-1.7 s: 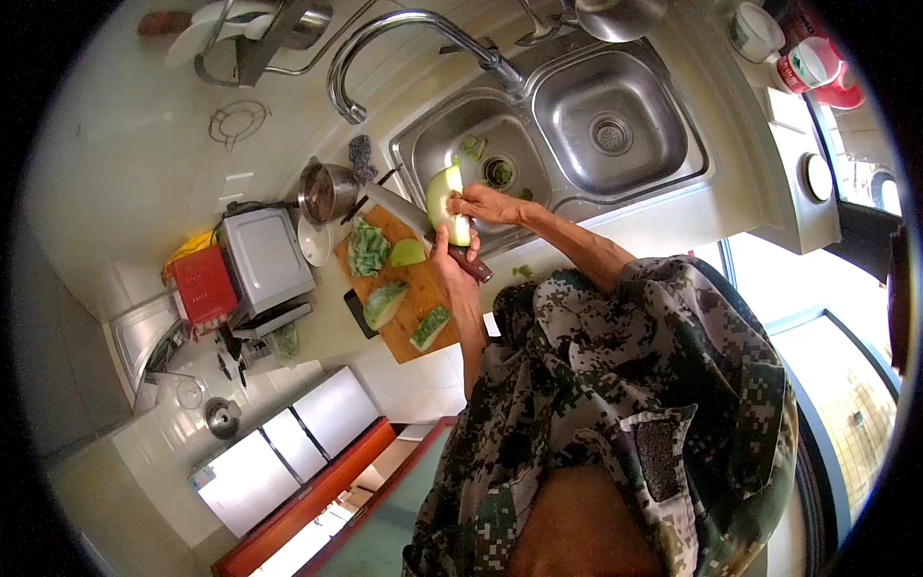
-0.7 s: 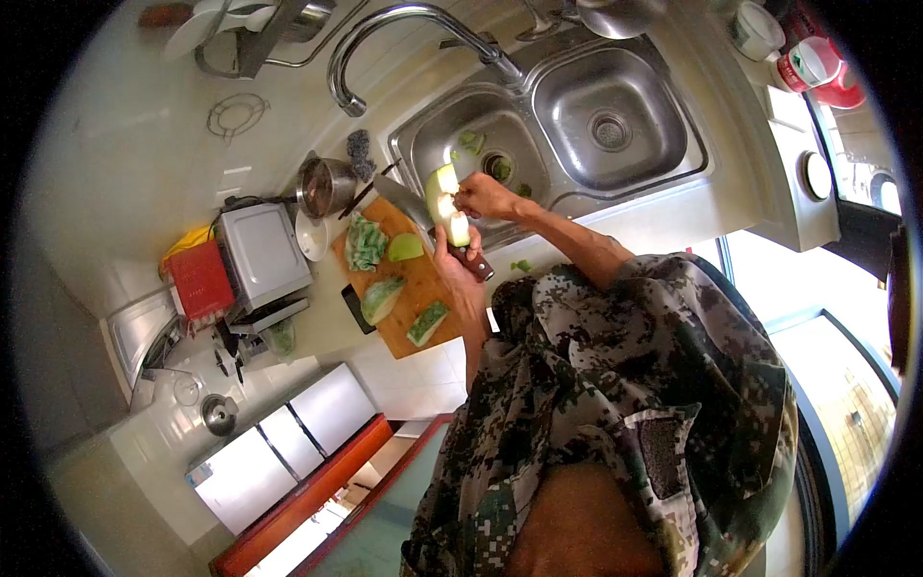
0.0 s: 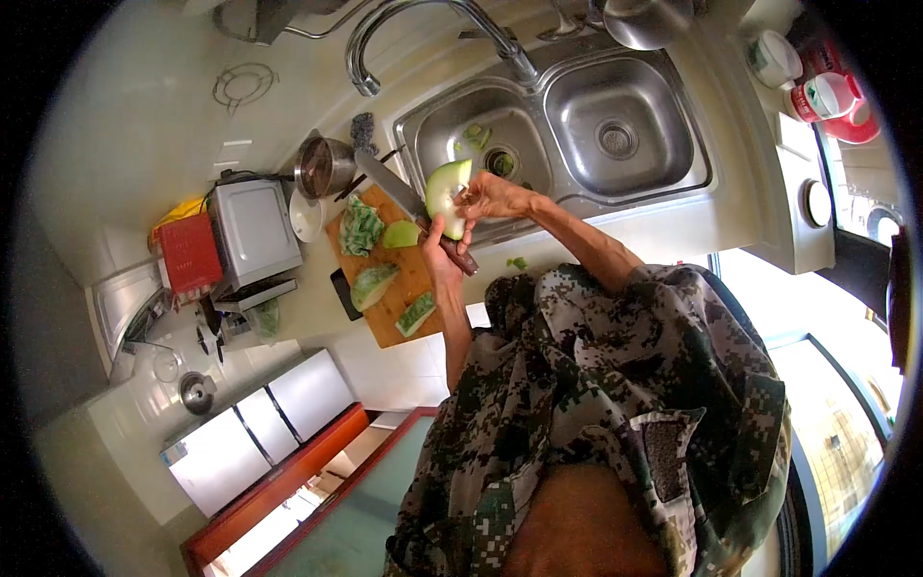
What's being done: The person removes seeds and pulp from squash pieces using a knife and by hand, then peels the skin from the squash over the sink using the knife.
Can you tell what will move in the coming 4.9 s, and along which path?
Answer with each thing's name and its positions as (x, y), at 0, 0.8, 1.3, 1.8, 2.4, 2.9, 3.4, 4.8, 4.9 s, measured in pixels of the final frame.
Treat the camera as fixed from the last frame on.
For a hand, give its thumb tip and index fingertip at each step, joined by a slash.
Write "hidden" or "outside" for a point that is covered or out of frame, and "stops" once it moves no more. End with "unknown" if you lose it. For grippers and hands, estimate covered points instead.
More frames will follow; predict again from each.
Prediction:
kitchen knife with brown handle: (408, 199) (414, 200) (416, 198) (416, 202) (420, 202) (427, 203) (427, 201) (416, 210) (411, 211)
right hand: (459, 217)/(457, 213) (460, 213)/(463, 213) (462, 208)/(465, 212) (465, 210)/(460, 205) (459, 209)/(459, 208) (467, 213)/(459, 206) (458, 209)/(457, 202) (464, 189)/(463, 176) (457, 188)/(460, 168)

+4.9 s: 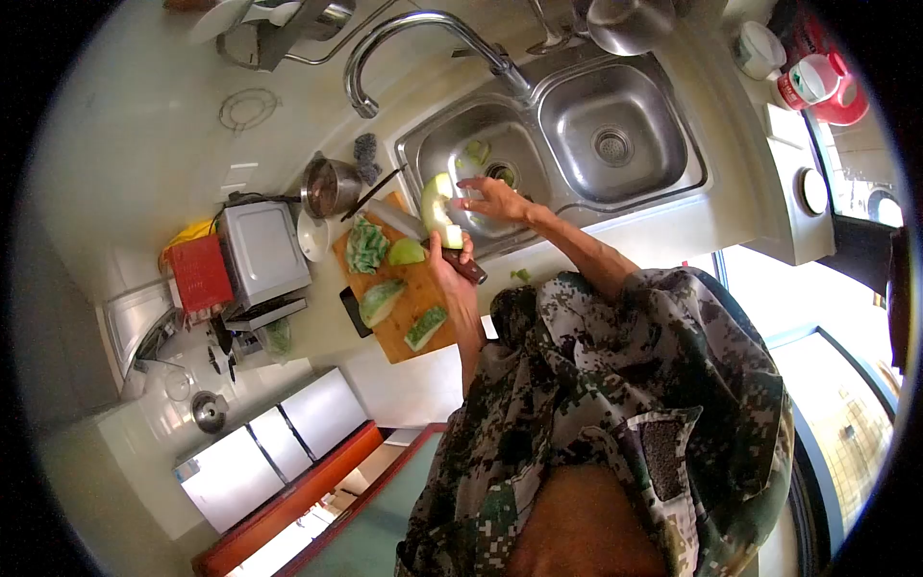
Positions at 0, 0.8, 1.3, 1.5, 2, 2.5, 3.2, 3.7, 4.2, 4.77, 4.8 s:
kitchen knife with brown handle: (414, 228) (405, 231) (404, 232) (411, 229) (459, 217) (484, 235) (458, 216) (494, 239) (489, 229) (484, 221) (493, 226)
curved pale green squash slice: (437, 211) (437, 216) (431, 216) (434, 215) (474, 206) (491, 204) (490, 216) (505, 206) (493, 209) (502, 214) (501, 206)
left hand: (431, 232)/(449, 228) (439, 230)/(449, 235) (438, 230)/(440, 244) (445, 232)/(442, 247) (460, 250)/(452, 251) (463, 256)/(457, 260) (451, 249)/(445, 248) (471, 258)/(463, 253) (473, 253)/(464, 248) stops
right hand: (458, 204)/(460, 184) (460, 210)/(439, 186) (482, 192)/(478, 184) (474, 209)/(474, 202) (470, 241)/(470, 223) (506, 233)/(489, 220) (494, 252)/(495, 236) (512, 229)/(511, 214) (498, 243)/(494, 233) stops

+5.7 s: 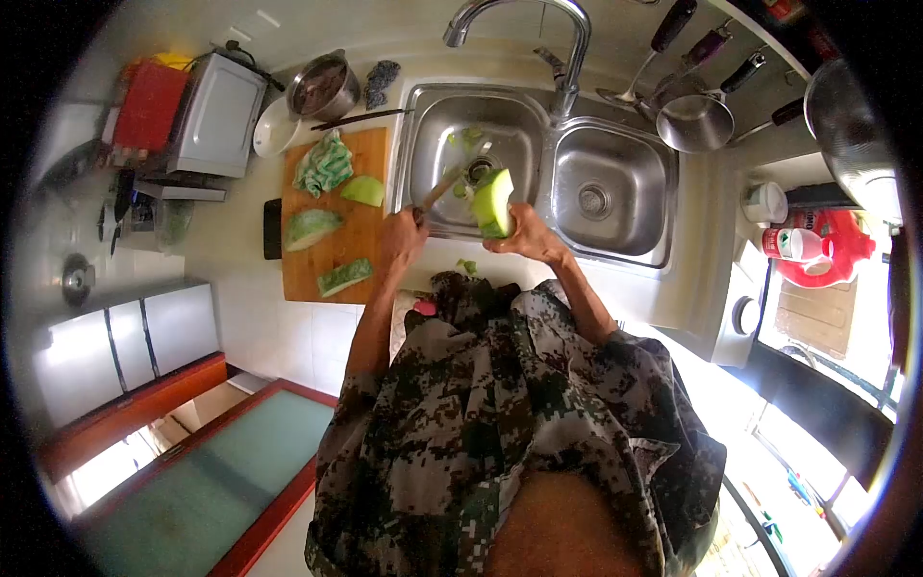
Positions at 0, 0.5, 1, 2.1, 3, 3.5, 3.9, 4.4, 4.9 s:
kitchen knife with brown handle: (440, 190) (478, 218) (473, 221) (479, 222) (479, 225) (450, 203) (437, 188) (425, 197) (402, 179)
curved pale green squash slice: (493, 203) (497, 198) (492, 199) (491, 204) (496, 199) (497, 223) (502, 197) (497, 204) (483, 218)
left hand: (427, 222)/(419, 221) (446, 231)/(439, 223) (439, 231)/(433, 224) (447, 237)/(440, 223) (441, 237)/(433, 227) (429, 230)/(421, 225) (455, 218)/(456, 228) (459, 206)/(464, 210) (454, 210)/(450, 209)
right hand: (484, 247)/(487, 227) (489, 234)/(488, 214) (488, 241)/(482, 220) (491, 256)/(488, 236) (499, 255)/(493, 240) (503, 264)/(493, 233) (498, 231)/(485, 206) (506, 198)/(485, 179) (495, 202)/(492, 167)

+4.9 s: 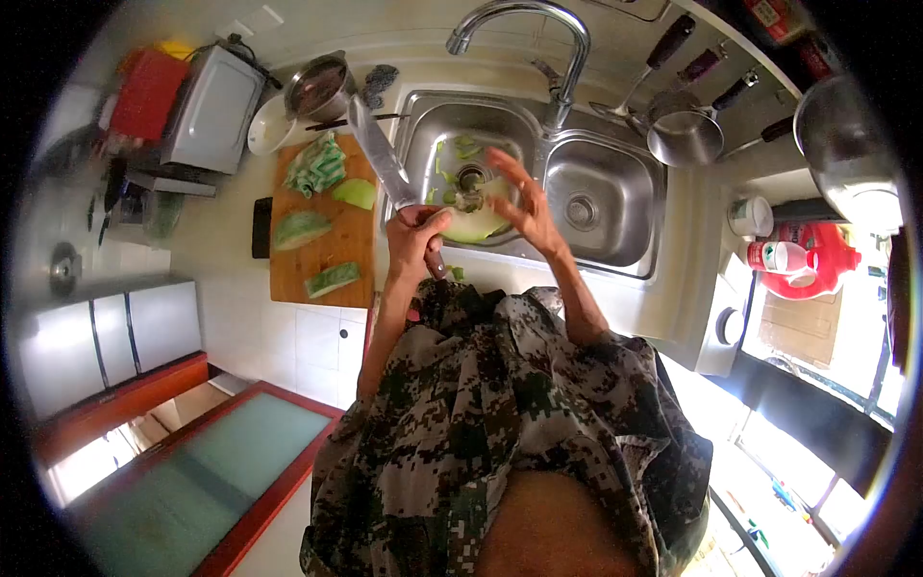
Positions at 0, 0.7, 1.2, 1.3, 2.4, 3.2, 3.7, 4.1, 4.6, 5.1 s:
kitchen knife with brown handle: (397, 182) (469, 222) (447, 201) (457, 217) (471, 222) (428, 199) (478, 218) (436, 193) (481, 214) (473, 205)
curved pale green squash slice: (475, 224) (473, 196) (473, 218) (477, 222) (482, 207) (487, 222) (496, 215) (490, 220) (499, 213) (502, 219)
left hand: (446, 215)/(443, 213) (430, 233)/(424, 231) (413, 219)/(408, 216) (416, 226)/(412, 222) (436, 232)/(429, 228) (415, 223)/(406, 226) (446, 236)/(439, 226) (419, 226)/(410, 225) (449, 231)/(440, 225) (440, 221)/(431, 220)
right hand: (488, 207)/(486, 173) (468, 223)/(463, 211) (459, 239)/(454, 224) (461, 240)/(456, 224) (471, 238)/(470, 230) (484, 250)/(488, 235) (489, 244)/(492, 237) (487, 253)/(489, 240) (491, 243)/(492, 230) (496, 248)/(498, 235)

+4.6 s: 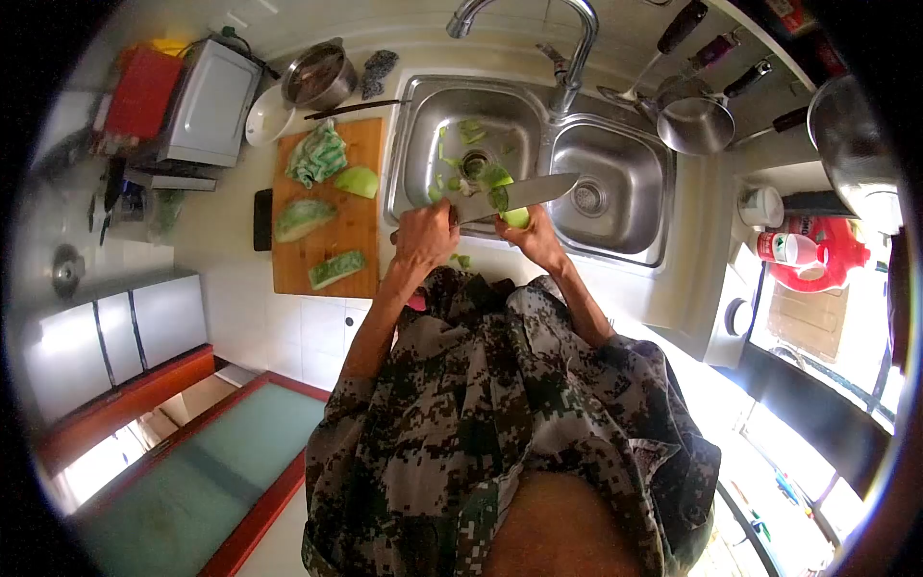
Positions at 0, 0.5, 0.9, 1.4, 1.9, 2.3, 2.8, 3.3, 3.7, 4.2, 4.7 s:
kitchen knife with brown handle: (487, 202) (478, 192) (496, 205) (496, 212) (448, 183) (487, 207) (487, 204) (492, 208) stops
curved pale green squash slice: (506, 201) (509, 207) (518, 213) (512, 214) (501, 215) (508, 220) (505, 211) (508, 212) (507, 214) (519, 204) (514, 205)
left hand: (454, 219)/(445, 214) (445, 209)/(435, 208) (459, 219)/(449, 214) (460, 224)/(453, 220) (432, 218)/(423, 217) (454, 222)/(444, 224) (449, 219)/(439, 218) (453, 223)/(445, 217) stops

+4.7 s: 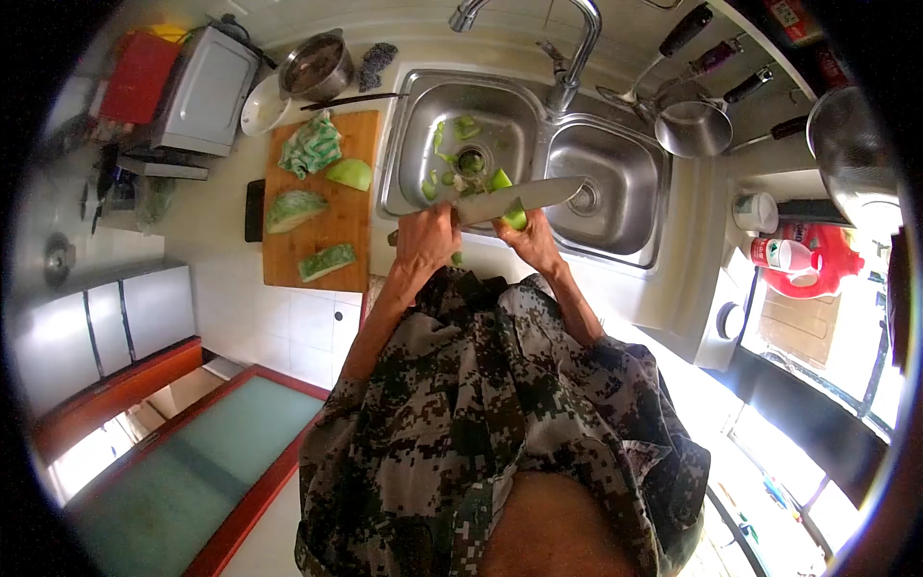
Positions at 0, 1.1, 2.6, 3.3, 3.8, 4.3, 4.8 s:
kitchen knife with brown handle: (489, 205) (430, 227) (330, 291) (297, 321) (365, 247) (474, 240) (474, 232)
curved pale green squash slice: (508, 201) (443, 174) (358, 135) stops
green-skinned squash wedge with seeds: (327, 261) (327, 261) (327, 261) (315, 262) (408, 196) (472, 178) (467, 178)
left hand: (450, 220)/(443, 215) (406, 237)/(395, 234) (340, 328)/(335, 339) (322, 331)/(325, 345) (370, 276)/(366, 284) (442, 270)/(428, 263) (442, 266)/(428, 258)
right hand: (497, 226)/(499, 214) (437, 214)/(452, 166) (348, 122)/(346, 127) (318, 272)/(310, 248) (420, 185)/(407, 187) (519, 177)/(482, 171) (512, 173)/(481, 171)

